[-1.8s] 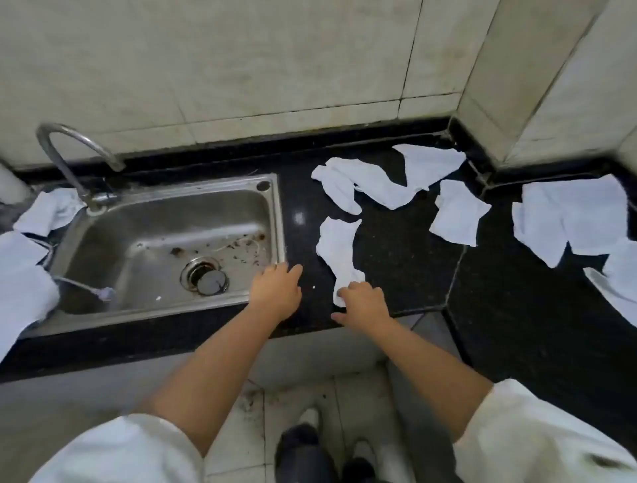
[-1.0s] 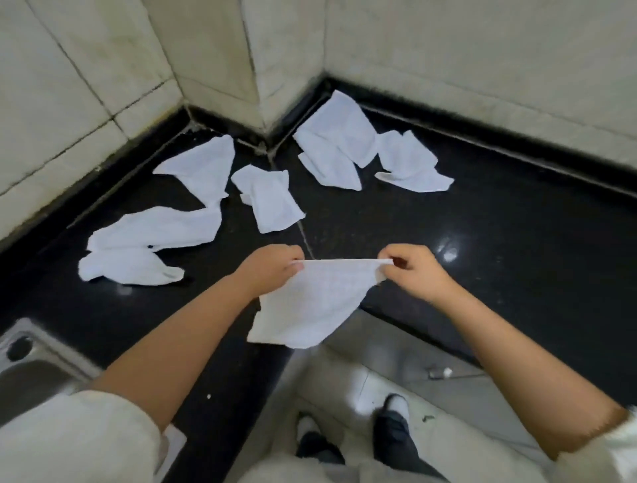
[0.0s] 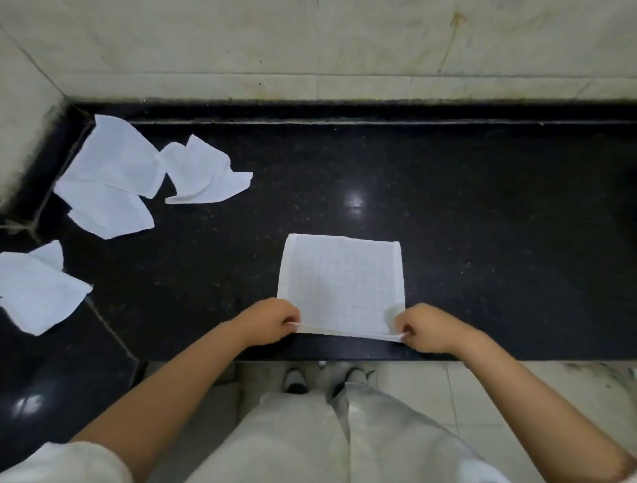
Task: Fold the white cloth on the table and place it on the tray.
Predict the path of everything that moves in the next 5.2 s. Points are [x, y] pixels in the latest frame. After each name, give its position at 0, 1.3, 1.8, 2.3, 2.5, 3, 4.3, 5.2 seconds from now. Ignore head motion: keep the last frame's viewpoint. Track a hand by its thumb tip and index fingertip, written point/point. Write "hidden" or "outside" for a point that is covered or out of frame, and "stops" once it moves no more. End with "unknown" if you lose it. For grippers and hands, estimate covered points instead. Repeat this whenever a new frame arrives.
white cloth: [343, 285] [346, 274] [340, 241] [342, 255] [342, 258] [344, 255] [292, 253] [415, 281]
left hand: [297, 321]/[297, 325] [299, 236]/[299, 236] [285, 257]/[275, 266] [299, 248]/[293, 225] [310, 250]/[293, 227] [304, 253]/[296, 226] [239, 284]/[245, 279] [386, 262]/[398, 254]
right hand: [404, 334]/[410, 341] [408, 255]/[402, 254] [405, 282]/[398, 271] [393, 271]/[406, 275] [398, 277]/[401, 281] [396, 269]/[396, 272] [312, 296]/[303, 284] [452, 278]/[447, 277]

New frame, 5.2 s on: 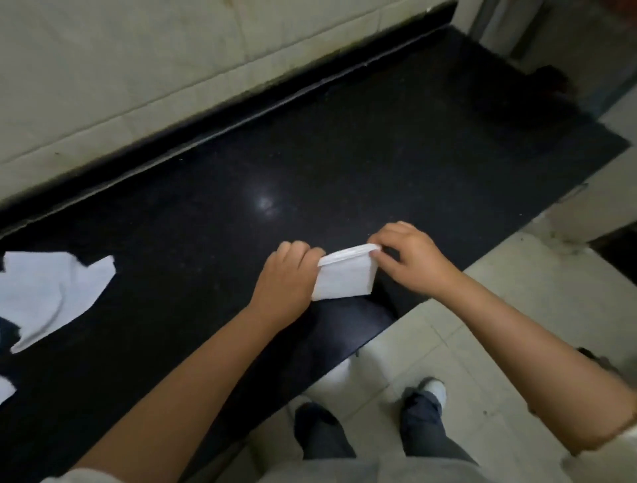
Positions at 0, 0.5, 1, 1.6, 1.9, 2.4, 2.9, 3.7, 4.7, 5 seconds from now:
white cloth: [344, 273] outside outside outside outside outside hidden hidden hidden hidden
white cloth: [50, 294] [50, 294] [50, 294] [50, 294] [50, 294] [50, 294] [50, 294] [50, 294] [65, 275] [76, 293]
left hand: [309, 269]/[316, 255] outside outside outside outside outside outside [205, 477]/outside [63, 358]/[47, 343] [115, 345]/[92, 328]
right hand: [373, 252]/[370, 251] outside outside outside outside outside outside [230, 219]/[207, 229] [119, 263]/[124, 264] [116, 292]/[122, 295]

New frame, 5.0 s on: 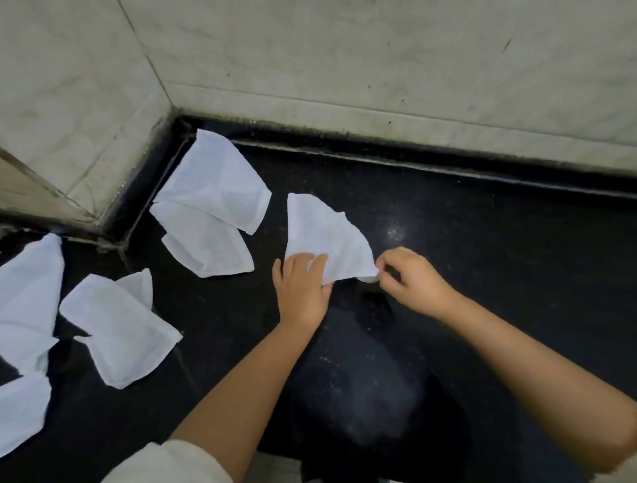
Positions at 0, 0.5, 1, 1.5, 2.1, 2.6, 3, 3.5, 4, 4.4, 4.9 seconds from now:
white cloth: [326, 239] [414, 261] [426, 323] [406, 387] [403, 380] [400, 379] [423, 270] [410, 347] [408, 344] [384, 334] [379, 336]
left hand: [326, 301]/[320, 275] [418, 223]/[392, 221] [383, 366]/[372, 358] [357, 363]/[355, 358] [361, 327]/[357, 325] [353, 331]/[358, 313] [345, 302]/[353, 298] [359, 372]/[352, 360] [372, 346]/[361, 306] [340, 335]/[326, 298] [290, 373]/[280, 343]
right hand: [380, 271]/[379, 276] [549, 226]/[533, 219] [545, 409]/[530, 401] [512, 402]/[495, 397] [501, 371]/[486, 366] [497, 371]/[481, 358] [549, 333]/[529, 322] [509, 404]/[515, 388] [487, 391]/[496, 403] [405, 336]/[408, 341] [362, 374]/[359, 381]

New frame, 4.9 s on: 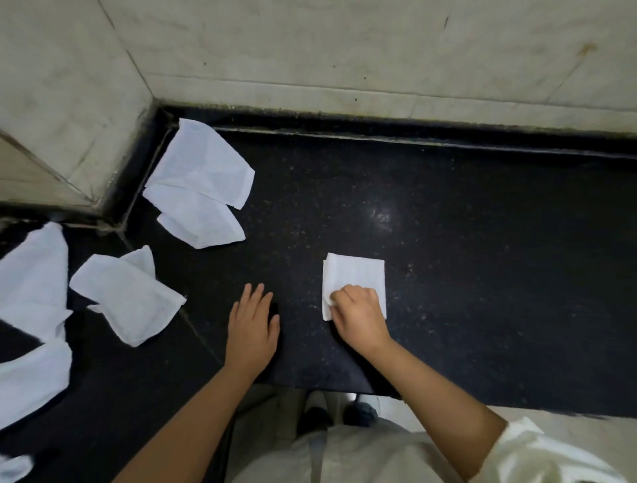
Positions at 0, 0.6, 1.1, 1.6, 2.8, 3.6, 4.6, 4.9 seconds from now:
white cloth: [354, 285] [351, 287] [374, 296] outside outside outside hidden hidden
left hand: [277, 312]/[268, 295] [337, 318]/[336, 321] [338, 331]/[347, 322] outside outside outside outside outside/[619, 417]
right hand: [338, 307]/[337, 316] [388, 367]/[372, 338] [406, 309]/[392, 303] outside outside outside outside outside

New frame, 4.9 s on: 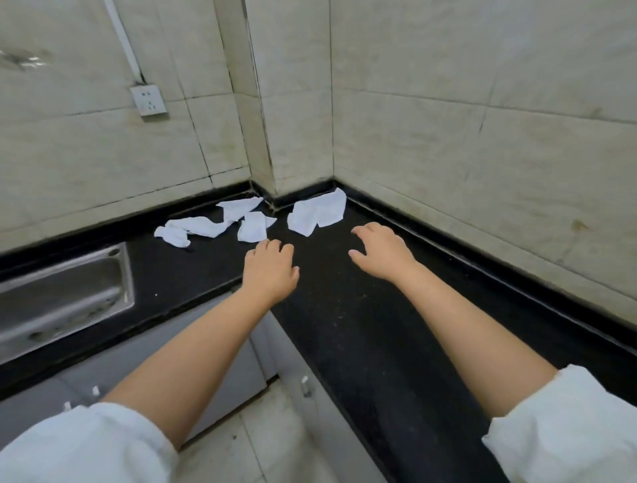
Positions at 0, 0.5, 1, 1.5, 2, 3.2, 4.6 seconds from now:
white cloth: [328, 207] [328, 207] [332, 212] [323, 218] [353, 243] [330, 328] [349, 307]
left hand: [296, 262]/[287, 247] [283, 218]/[281, 211] [282, 217]/[285, 213] [292, 216]/[296, 204] [313, 191]/[317, 197] [307, 267]/[309, 270] [279, 290]/[290, 283]
right hand: [350, 250]/[353, 227] [322, 222]/[330, 217] [312, 218]/[319, 221] [305, 210]/[307, 215] [362, 208]/[365, 210] [357, 304]/[357, 307] [335, 330]/[341, 325]

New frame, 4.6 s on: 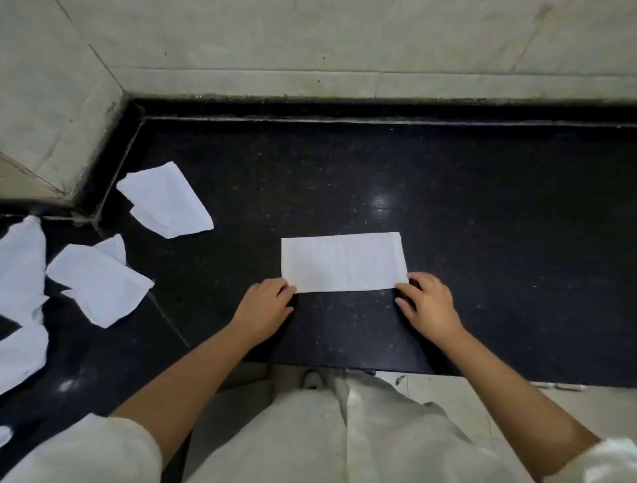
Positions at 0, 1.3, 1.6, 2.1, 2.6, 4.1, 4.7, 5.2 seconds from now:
white cloth: [343, 262] [309, 261] [300, 264] [298, 264] [319, 274] outside outside outside
left hand: [277, 331]/[281, 309] [249, 282]/[240, 268] [239, 299]/[237, 284] [293, 314]/[300, 316] [300, 298]/[305, 303] outside outside outside
right hand: [401, 313]/[402, 302] [294, 309]/[293, 300] [284, 282]/[284, 272] [360, 330]/[338, 312] [352, 288]/[341, 283] unknown

